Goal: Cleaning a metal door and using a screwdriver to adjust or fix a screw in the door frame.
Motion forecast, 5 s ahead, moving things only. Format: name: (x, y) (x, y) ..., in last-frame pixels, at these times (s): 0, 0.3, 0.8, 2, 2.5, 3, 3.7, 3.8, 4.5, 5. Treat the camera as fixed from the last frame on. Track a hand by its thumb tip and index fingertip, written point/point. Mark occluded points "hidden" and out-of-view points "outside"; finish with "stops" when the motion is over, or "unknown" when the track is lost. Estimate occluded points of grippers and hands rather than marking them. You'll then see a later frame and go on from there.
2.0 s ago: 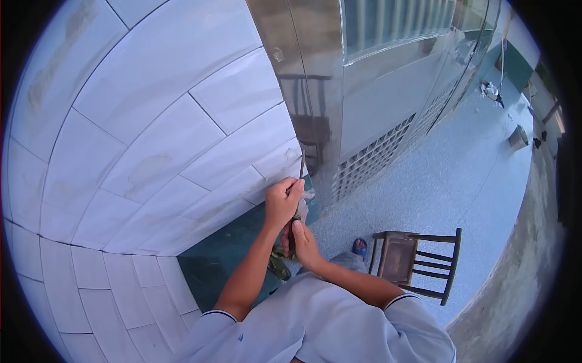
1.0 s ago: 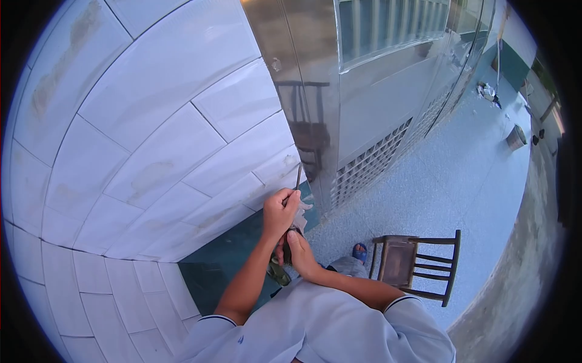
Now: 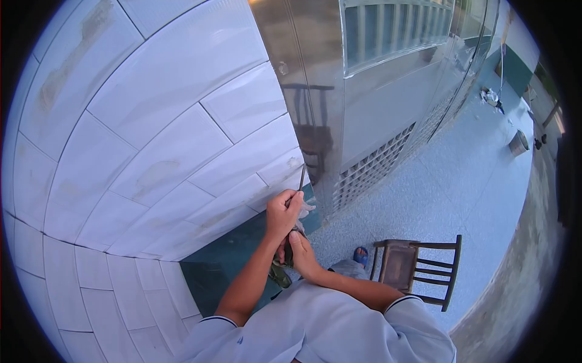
long black-handled screwdriver: (295, 215) (294, 215) (298, 214) (294, 216) (297, 217) (289, 227) (290, 225) (292, 224) (293, 224) (284, 232)
pinkish-gray cloth: (304, 215) (304, 218) (306, 214) (307, 222) (307, 221) (298, 228) (298, 227) (299, 226) (300, 224) (294, 234)
left hand: (299, 193)/(299, 200) (297, 194)/(296, 202) (303, 192)/(301, 198) (299, 194)/(300, 205) (300, 195)/(301, 207) (297, 202)/(294, 209) (297, 203)/(296, 210) (299, 202)/(298, 209) (298, 202)/(297, 212) (289, 208)/(289, 217)
right hand: (294, 232)/(283, 245) (294, 234)/(283, 246) (297, 230)/(285, 242) (291, 233)/(285, 245) (291, 234)/(284, 246) (286, 237)/(276, 250) (288, 237)/(277, 251) (288, 236)/(277, 250) (287, 239)/(278, 253) (283, 245)/(274, 259)

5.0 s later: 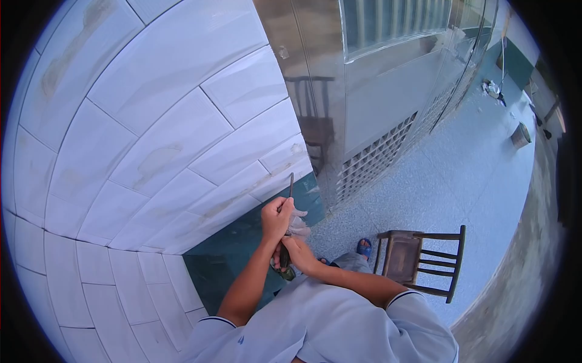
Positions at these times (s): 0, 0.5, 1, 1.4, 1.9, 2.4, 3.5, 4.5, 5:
long black-handled screwdriver: (287, 221) (292, 217) (288, 222) (293, 217) (297, 219) (301, 213) stops
pinkish-gray cloth: (298, 223) (301, 219) (299, 224) (302, 218) (308, 221) stops
left hand: (293, 197)/(292, 206) (294, 196)/(294, 205) (293, 198)/(293, 207) (297, 195)/(297, 205) (303, 195)/(301, 202) stops
right hand: (287, 235)/(278, 249) (287, 235)/(279, 249) (286, 236)/(278, 250) (289, 233)/(281, 248) (294, 231)/(286, 245) stops

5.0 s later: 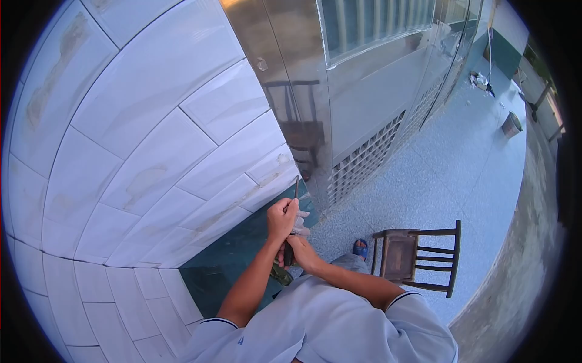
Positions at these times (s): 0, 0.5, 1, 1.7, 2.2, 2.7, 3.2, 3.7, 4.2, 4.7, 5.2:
long black-handled screwdriver: (292, 221) (294, 221) (293, 221) (292, 222) (288, 228) (283, 230) (327, 212) (360, 206) (360, 198) (384, 192) (371, 193)
pinkish-gray cloth: (300, 224) (301, 222) (301, 223) (299, 224) (298, 230) (293, 231) (264, 217) (320, 160) (293, 170) (256, 183) (307, 208)
left hand: (297, 200)/(296, 206) (298, 200)/(297, 206) (297, 199)/(297, 206) (295, 201)/(296, 207) (293, 205)/(293, 212) (287, 208)/(287, 215) (256, 215)/(242, 207) (319, 180)/(327, 164) (315, 266)/(317, 270) (274, 189)/(262, 189) (305, 209)/(302, 206)
right hand: (290, 235)/(282, 249) (289, 235)/(280, 248) (289, 235)/(280, 248) (288, 235)/(280, 249) (288, 240)/(281, 253) (284, 244)/(278, 257) (318, 231)/(310, 241) (351, 222)/(340, 233) (353, 214)/(344, 225) (377, 209)/(369, 220) (367, 211)/(363, 223)

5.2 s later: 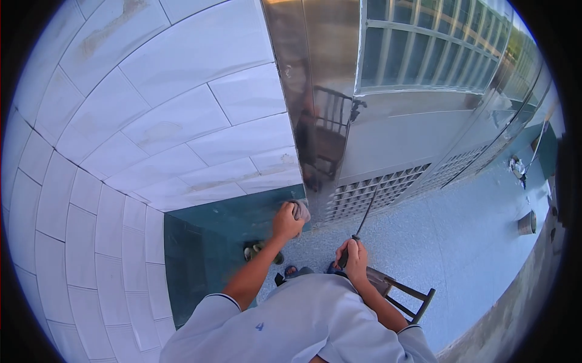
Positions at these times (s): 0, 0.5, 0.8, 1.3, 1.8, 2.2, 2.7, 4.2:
long black-handled screwdriver: (361, 226) (278, 216) (276, 209) (273, 210) (277, 207) (276, 206) (280, 204) (275, 209)
pinkish-gray cloth: (299, 213) (275, 221) (274, 214) (271, 215) (275, 211) (275, 210) (278, 209) (274, 215)
left hand: (298, 213)/(296, 209) (283, 206)/(282, 207) (281, 200)/(282, 200) (280, 200)/(280, 199) (282, 199)/(282, 199) (283, 197)/(283, 196) (286, 196)/(286, 196) (283, 200)/(282, 201)
right hand: (350, 240)/(342, 249) (271, 233)/(264, 244) (266, 224)/(258, 231) (264, 223)/(255, 232) (265, 220)/(255, 229) (265, 218)/(256, 226) (267, 217)/(257, 225) (266, 222)/(255, 230)

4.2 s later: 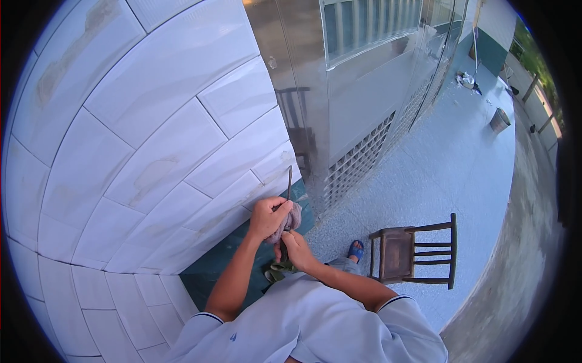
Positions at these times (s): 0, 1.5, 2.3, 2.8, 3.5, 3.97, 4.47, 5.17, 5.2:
long black-handled screwdriver: (286, 215) (287, 205) (287, 206) (289, 202) (309, 211) (347, 208) (362, 215) (345, 233) (346, 234)
pinkish-gray cloth: (288, 221) (290, 214) (292, 212) (292, 211) (271, 225) (277, 166) (264, 249) (248, 246) (255, 242)
left hand: (291, 202)/(289, 204) (287, 198)/(287, 201) (288, 197)/(288, 201) (289, 196)/(289, 200) (262, 216)/(261, 215) (304, 172)/(305, 167) (279, 253)/(281, 252) (239, 243)/(245, 239) (246, 238)/(252, 234)
right hand: (285, 232)/(278, 244) (284, 231)/(282, 240) (285, 230)/(284, 240) (285, 228)/(284, 237) (303, 232)/(300, 241) (336, 225)/(328, 236) (353, 231)/(345, 241) (342, 241)/(338, 250) (344, 242)/(340, 251)

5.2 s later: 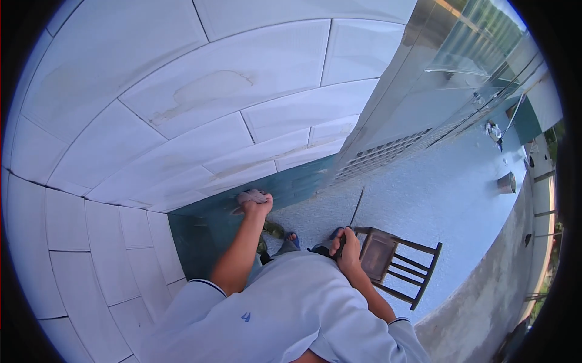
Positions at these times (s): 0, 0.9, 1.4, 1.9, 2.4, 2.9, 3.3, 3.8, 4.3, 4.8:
long black-handled screwdriver: (351, 222) (356, 232) (361, 226) (334, 251) (333, 256) (300, 295) (302, 295) (303, 296) (293, 315) (267, 361)
pinkish-gray cloth: (251, 197) (207, 216) (277, 201) (313, 252) (284, 273) (305, 299) (303, 299) (306, 298) (299, 301) (166, 284)
left hand: (244, 191)/(251, 188) (202, 212)/(204, 212) (268, 192)/(274, 196) (295, 250)/(306, 245) (264, 269)/(279, 259) (303, 289)/(307, 285) (298, 291)/(305, 287) (299, 297)/(307, 288) (286, 312)/(288, 296) (262, 360)/(262, 340)
right hand: (346, 229)/(340, 236) (354, 236)/(349, 243) (357, 229)/(354, 237) (346, 257)/(352, 266) (347, 270)/(348, 271) (315, 307)/(321, 300) outside outside (301, 294)/(291, 288) (156, 278)/(140, 264)

